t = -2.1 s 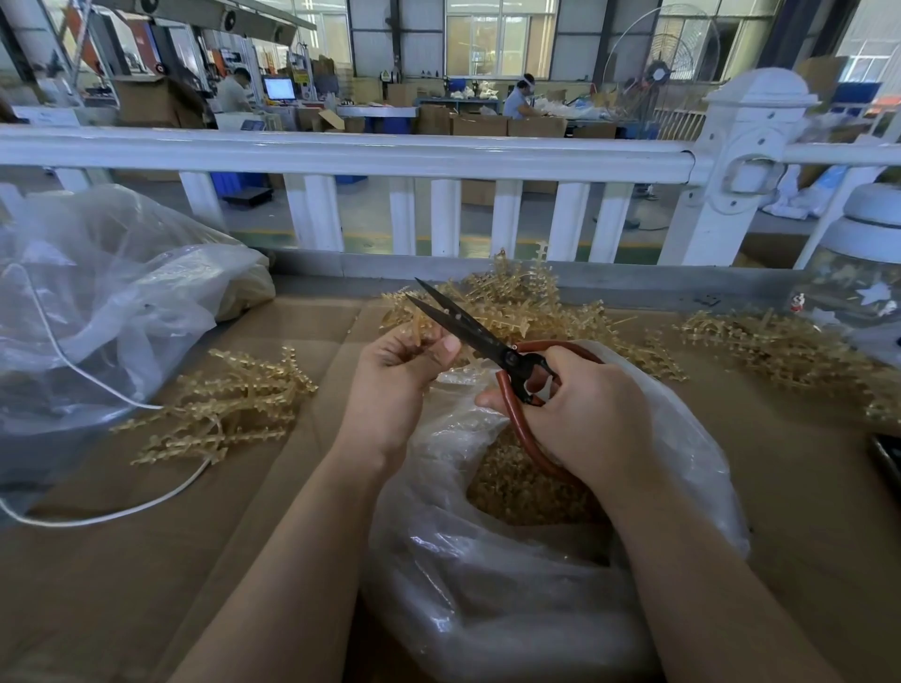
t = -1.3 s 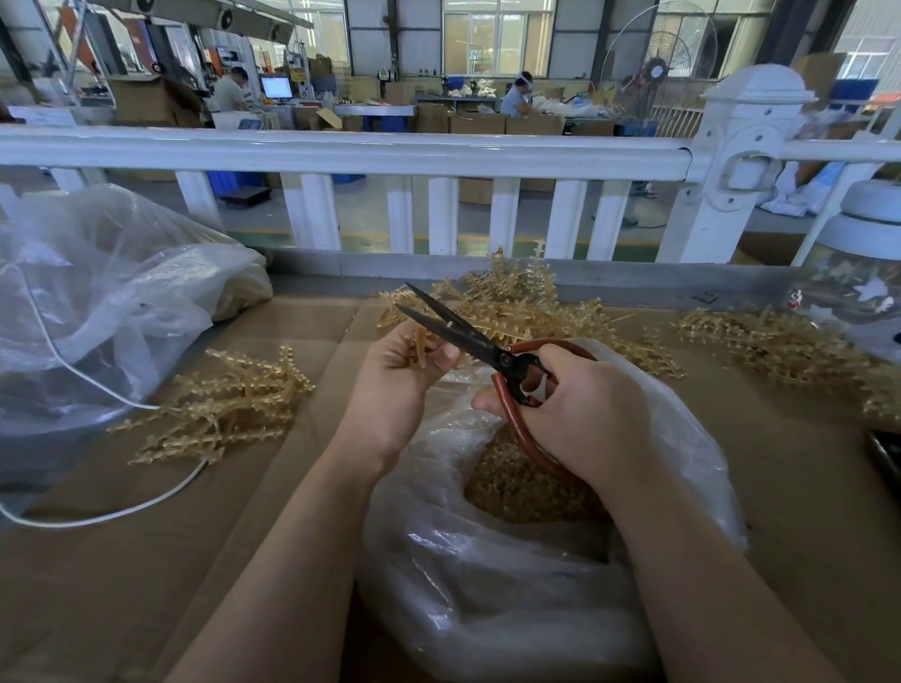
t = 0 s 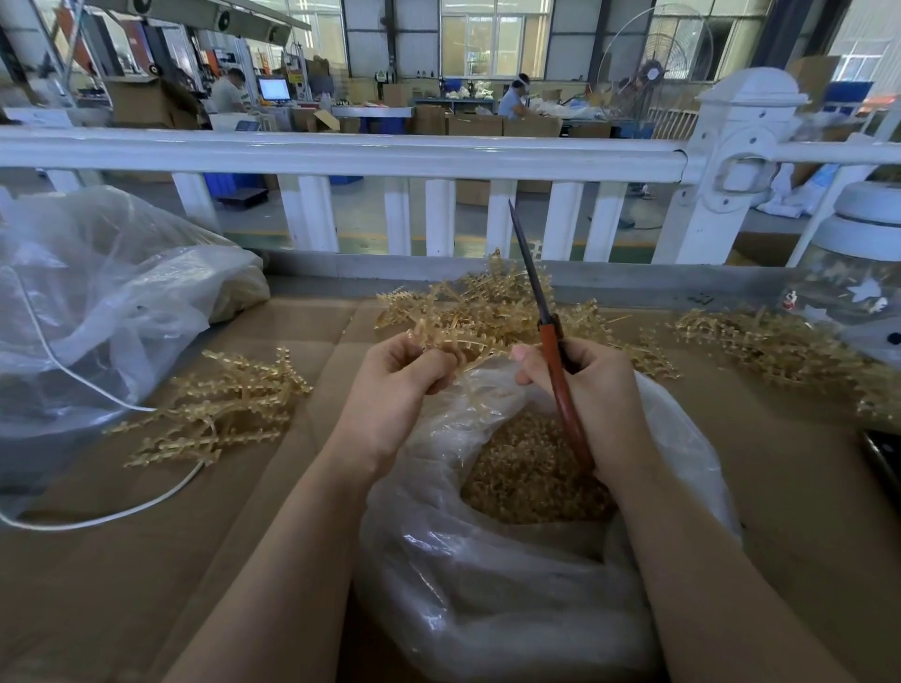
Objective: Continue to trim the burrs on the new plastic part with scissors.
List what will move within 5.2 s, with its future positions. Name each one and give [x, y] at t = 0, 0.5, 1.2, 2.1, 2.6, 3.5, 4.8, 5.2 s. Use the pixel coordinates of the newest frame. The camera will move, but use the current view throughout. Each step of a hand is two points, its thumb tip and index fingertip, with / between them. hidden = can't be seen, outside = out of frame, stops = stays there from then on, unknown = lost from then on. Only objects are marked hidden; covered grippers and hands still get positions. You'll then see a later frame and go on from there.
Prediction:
red-handled scissors: [549, 328] [555, 327] [578, 316] [605, 306] [618, 303] [549, 325] [504, 361] [503, 359]
golden plastic sprig: [458, 348] [473, 351] [505, 342] [508, 350] [518, 346] [455, 322] [428, 310] [428, 309]
left hand: [457, 358]/[461, 367] [470, 350]/[472, 354] [434, 310]/[479, 335] [467, 362]/[460, 343] [515, 386]/[521, 393] [450, 339]/[455, 344] stops
right hand: [511, 344]/[518, 370] [510, 357]/[511, 382] [532, 345]/[518, 363] [550, 333]/[537, 351] [563, 324]/[546, 337] [508, 341]/[527, 370] [466, 397]/[511, 372] [471, 392]/[505, 374]

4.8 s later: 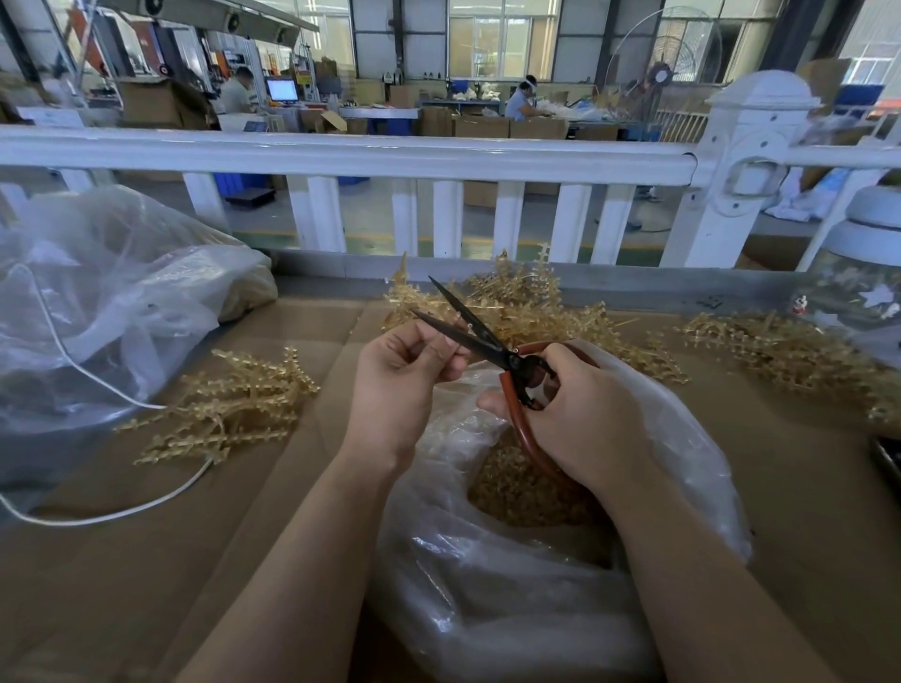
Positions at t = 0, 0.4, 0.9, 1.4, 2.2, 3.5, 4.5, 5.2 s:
red-handled scissors: [512, 362] [512, 360] [511, 358] [511, 357] [511, 358] [520, 352] [538, 334] [510, 358]
golden plastic sprig: [436, 310] [437, 309] [429, 306] [429, 304] [430, 303] [443, 316] [479, 343] [446, 315]
left hand: [448, 340]/[464, 343] [452, 337]/[462, 344] [448, 337]/[457, 342] [452, 339]/[462, 341] [453, 343]/[467, 336] [462, 342]/[460, 356] [478, 350]/[478, 356] [450, 334]/[440, 328]
right hand: [474, 398]/[518, 374] [479, 393]/[513, 375] [476, 389]/[516, 372] [481, 388]/[518, 381] [483, 386]/[519, 376] [488, 381]/[520, 393] [502, 368]/[506, 369] [472, 388]/[511, 370]

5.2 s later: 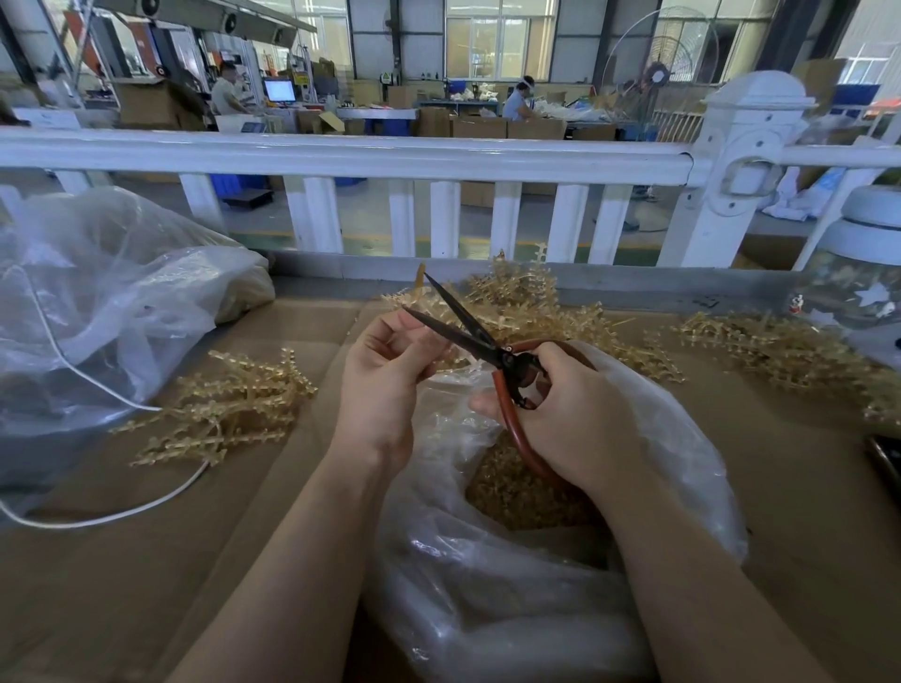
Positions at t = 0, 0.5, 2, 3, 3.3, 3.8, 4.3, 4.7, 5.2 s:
golden plastic sprig: [443, 317] [441, 320] [461, 317] [451, 321] [442, 335] [455, 336] [463, 337] [468, 336] [472, 341]
left hand: [447, 336]/[437, 330] [446, 339]/[425, 318] [465, 354]/[469, 350] [450, 356]/[453, 351] [425, 349]/[430, 350] [447, 349]/[457, 351] [441, 348]/[469, 354] stops
right hand: [470, 389]/[509, 371] [470, 390]/[519, 384] [479, 384]/[523, 383] [478, 384]/[522, 389] [487, 387]/[517, 390] [490, 384]/[514, 382] [499, 383]/[521, 382] [504, 383]/[517, 384] [504, 383]/[520, 390]

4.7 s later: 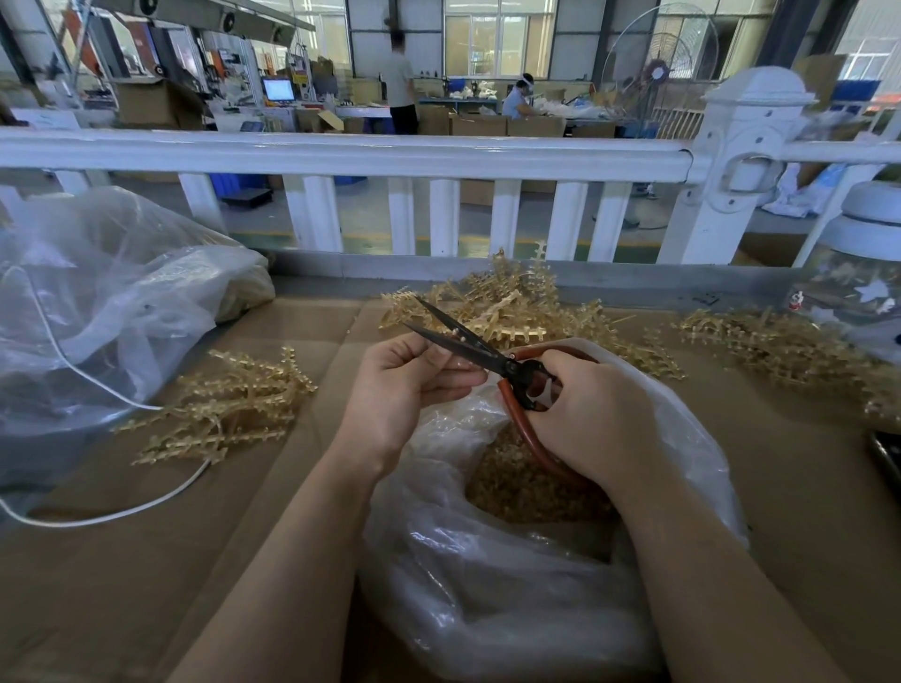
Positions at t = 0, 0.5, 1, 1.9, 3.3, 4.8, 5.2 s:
red-handled scissors: [512, 369] [512, 370] [509, 369] [507, 369] [509, 362] [570, 315] [570, 316]
golden plastic sprig: [467, 332] [471, 337] [477, 346] [475, 352] [478, 353] [506, 363] [479, 335]
left hand: [444, 346]/[470, 352] [443, 347]/[469, 355] [447, 354]/[475, 362] [442, 355]/[473, 363] [451, 341]/[473, 354] [499, 395]/[507, 397] [474, 361]/[459, 351]
right hand: [504, 379]/[517, 381] [504, 379]/[519, 387] [489, 384]/[519, 395] [483, 394]/[514, 391] [480, 387]/[523, 386] [525, 347]/[527, 354] [535, 335]/[540, 370]

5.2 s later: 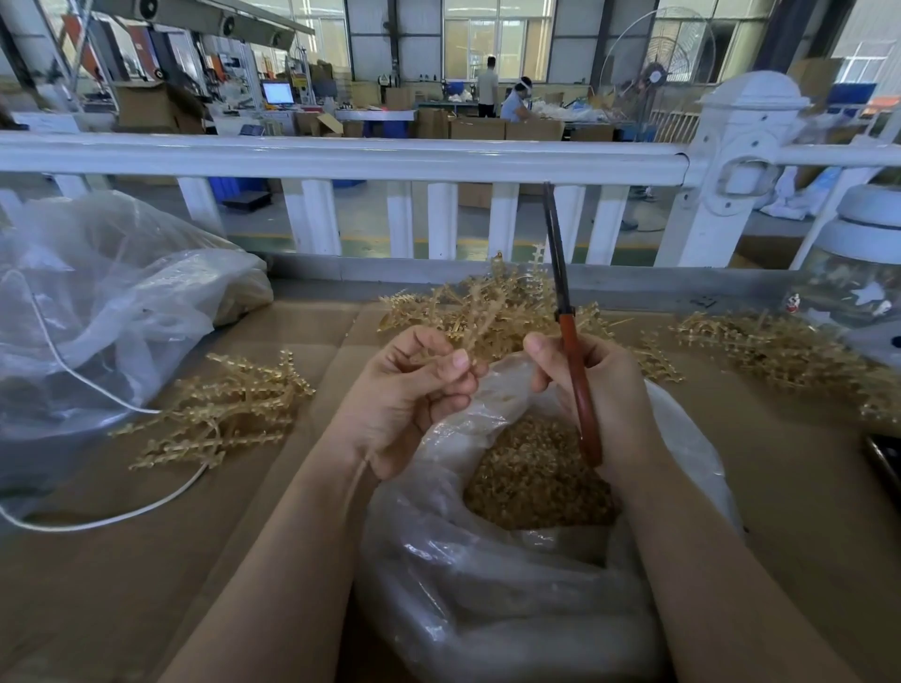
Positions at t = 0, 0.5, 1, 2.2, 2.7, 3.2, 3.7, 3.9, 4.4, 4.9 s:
red-handled scissors: [566, 318] [521, 344] [502, 360] [499, 360] [501, 358] [502, 359] [502, 360] [500, 360] [502, 357] [508, 354]
golden plastic sprig: [476, 338] [442, 313] [418, 293] [425, 308] [428, 305] [430, 305] [428, 305] [434, 306] [438, 309] [424, 322]
left hand: [470, 364]/[456, 354] [435, 333]/[432, 302] [435, 330]/[422, 303] [435, 334]/[443, 333] [442, 331]/[448, 336] [442, 331]/[451, 336] [440, 332]/[442, 334] [446, 336]/[449, 342] [452, 336]/[455, 341] [441, 338]/[443, 339]
right hand: [531, 338]/[536, 372] [484, 371]/[510, 376] [463, 395]/[505, 380] [469, 391]/[505, 373] [470, 391]/[506, 384] [473, 393]/[512, 393] [469, 393]/[514, 396] [471, 393]/[512, 393] [471, 391]/[517, 394] [474, 382]/[503, 392]

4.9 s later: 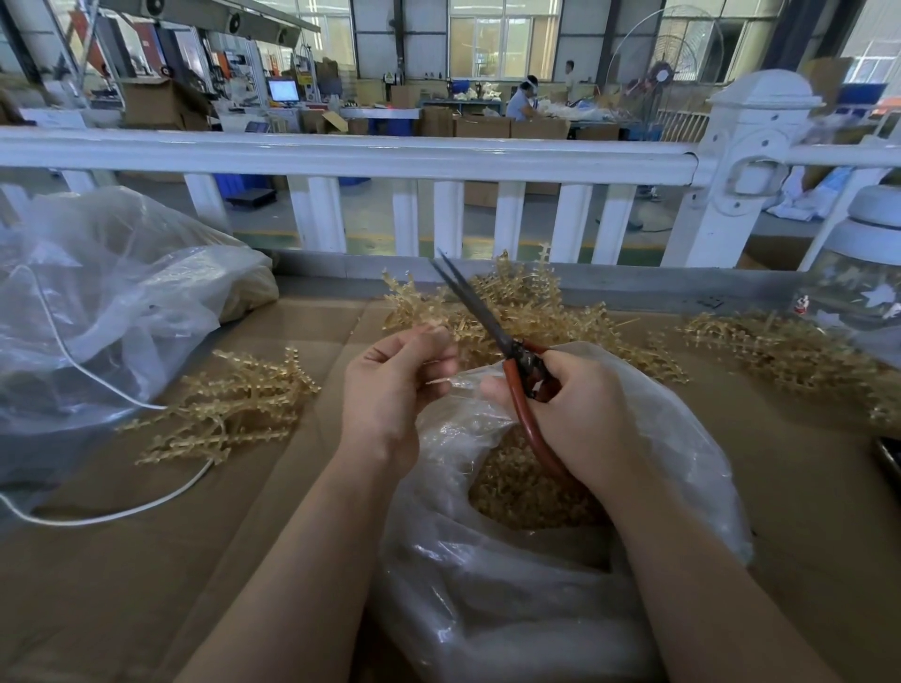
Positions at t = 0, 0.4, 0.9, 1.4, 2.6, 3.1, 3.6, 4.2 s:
red-handled scissors: [515, 353] [535, 338] [551, 329] [550, 331] [512, 362] stops
golden plastic sprig: [431, 321] [493, 360] [495, 368] [500, 368] [446, 354] [448, 357] stops
left hand: [448, 337]/[450, 338] [496, 367]/[503, 370] [463, 327]/[426, 320] [492, 353]/[493, 372] [440, 337]/[463, 337] [445, 335]/[458, 348] [448, 339]/[455, 346] [456, 348]/[469, 353]
right hand: [481, 382]/[510, 392] [499, 367]/[503, 378] [519, 359]/[517, 378] [516, 368]/[520, 383] [476, 397]/[520, 382] stops

